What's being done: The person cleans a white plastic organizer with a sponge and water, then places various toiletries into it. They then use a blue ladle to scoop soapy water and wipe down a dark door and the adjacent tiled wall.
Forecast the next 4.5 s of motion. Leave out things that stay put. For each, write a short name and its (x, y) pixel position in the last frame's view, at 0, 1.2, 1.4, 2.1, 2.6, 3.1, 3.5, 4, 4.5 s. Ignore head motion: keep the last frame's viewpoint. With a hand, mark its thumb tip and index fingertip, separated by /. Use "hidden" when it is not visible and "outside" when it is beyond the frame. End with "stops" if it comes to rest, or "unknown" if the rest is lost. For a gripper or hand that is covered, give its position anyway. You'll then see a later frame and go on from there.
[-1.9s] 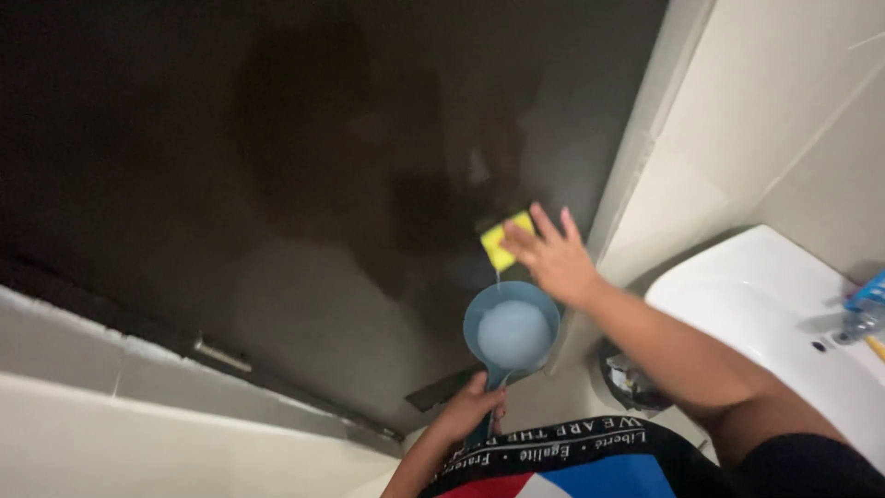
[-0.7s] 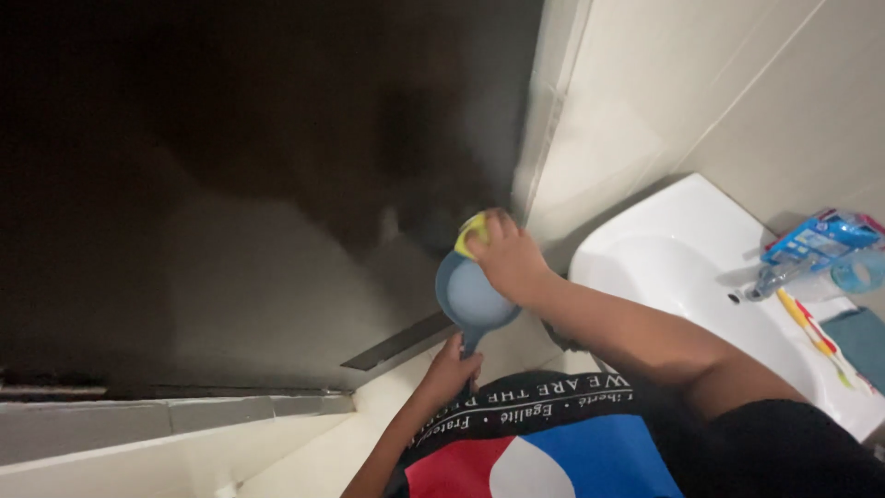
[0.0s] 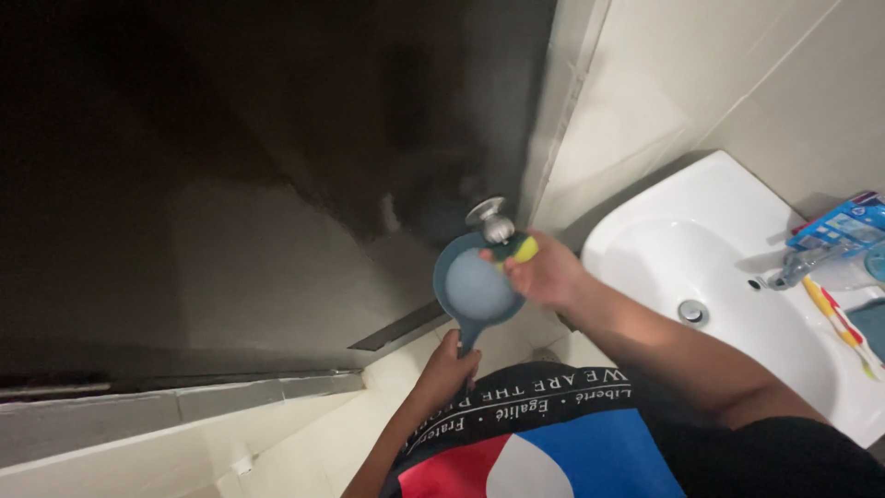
yellow sponge with green scouring side: (514, 249) (467, 179) (454, 244) (518, 171) (484, 219) (467, 233) (465, 216) (515, 152) (504, 174)
blue plastic ladle: (477, 284) (463, 299) (465, 304) (472, 303) (471, 287) (483, 298) (486, 294) stops
left hand: (478, 353)/(473, 345) (465, 373)/(461, 357) (465, 376)/(461, 360) (469, 375)/(467, 356) (469, 359)/(470, 344) (469, 367)/(472, 341) (471, 363)/(477, 345) (474, 360)/(476, 353) (477, 349)/(469, 333)
right hand: (519, 230)/(498, 242) (468, 189)/(483, 189) (469, 240)/(461, 237) (525, 195)/(528, 174) (488, 229)/(480, 229) (479, 228)/(468, 224) (481, 210)/(461, 208) (522, 164)/(505, 151) (500, 204)/(515, 204)

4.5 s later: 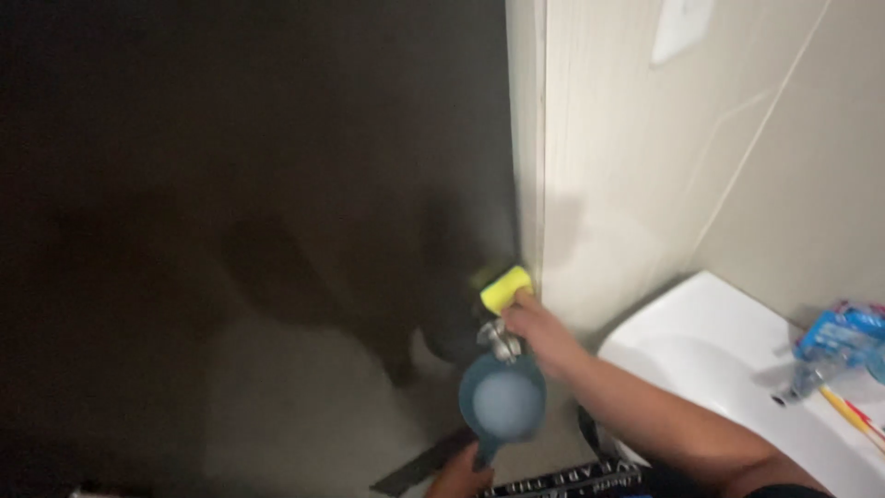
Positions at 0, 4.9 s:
yellow sponge with green scouring side: (506, 289) (336, 447)
blue plastic ladle: (502, 400) (375, 486)
left hand: (494, 465)/(486, 448) outside
right hand: (505, 315)/(518, 315) (357, 458)/(328, 441)

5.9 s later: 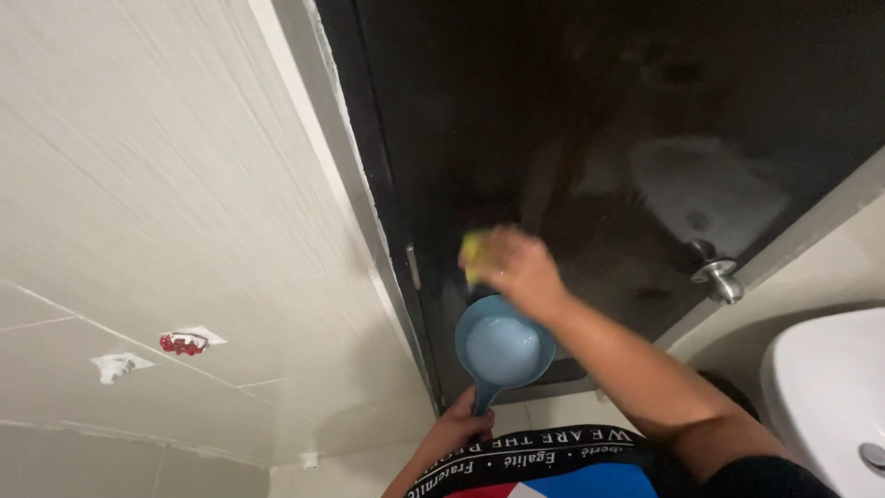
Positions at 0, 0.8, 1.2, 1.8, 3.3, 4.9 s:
yellow sponge with green scouring side: (478, 255) (480, 259) (499, 291) (493, 343) (471, 215) (486, 224)
blue plastic ladle: (503, 346) (487, 344) (501, 343) (512, 338) (449, 328) (485, 345)
left hand: (494, 418)/(496, 384) (475, 412)/(473, 373) (489, 409)/(492, 372) (494, 413)/(492, 372) (436, 413)/(429, 363) (458, 421)/(460, 374)
right hand: (477, 267)/(464, 261) (485, 272)/(483, 260) (502, 307)/(498, 287) (517, 362)/(482, 330) (455, 233)/(480, 186) (510, 227)/(496, 201)

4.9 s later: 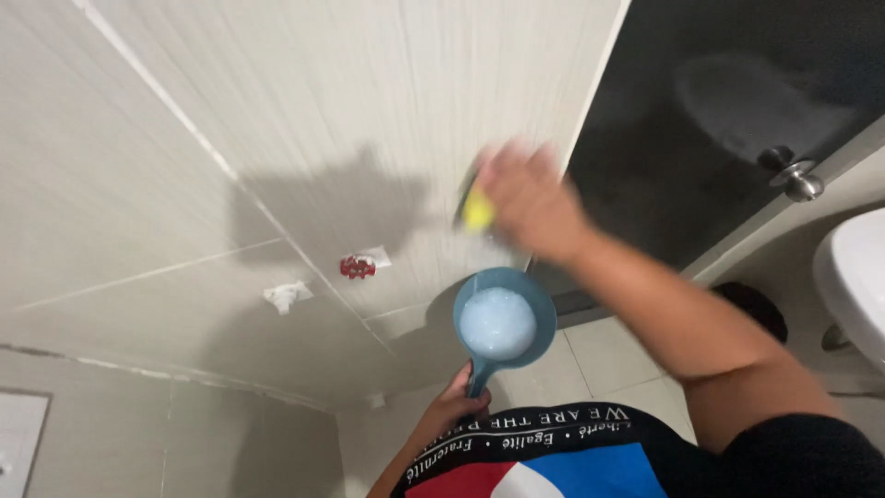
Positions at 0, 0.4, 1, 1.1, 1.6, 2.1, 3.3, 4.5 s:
yellow sponge with green scouring side: (480, 203) (522, 207) (509, 191) (478, 248) (448, 264) (475, 245) (444, 261) (471, 258)
blue plastic ladle: (503, 321) (506, 323) (497, 335) (494, 333) (482, 337) (470, 331) (478, 338) (475, 338)
left hand: (487, 399)/(483, 352) (487, 403)/(484, 357) (481, 414)/(476, 368) (480, 414)/(472, 369) (467, 417)/(461, 369) (459, 414)/(453, 366) (463, 415)/(457, 367) (469, 414)/(465, 369)
right hand: (506, 202)/(485, 179) (526, 223)/(518, 194) (504, 195)/(504, 186) (488, 243)/(481, 249) (463, 263)/(447, 254) (475, 263)/(475, 248) (456, 289)/(445, 257) (482, 300)/(484, 256)

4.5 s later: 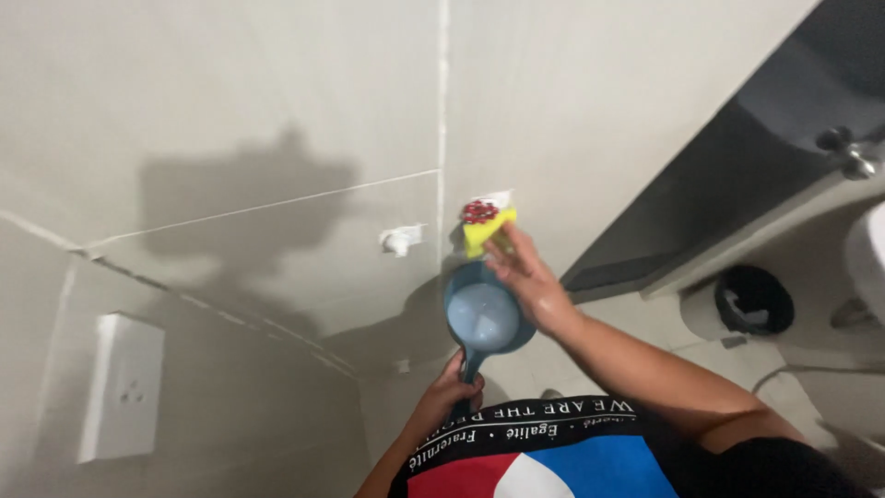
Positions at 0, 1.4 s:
right hand: (498, 276)/(503, 230) (489, 255)/(497, 230)

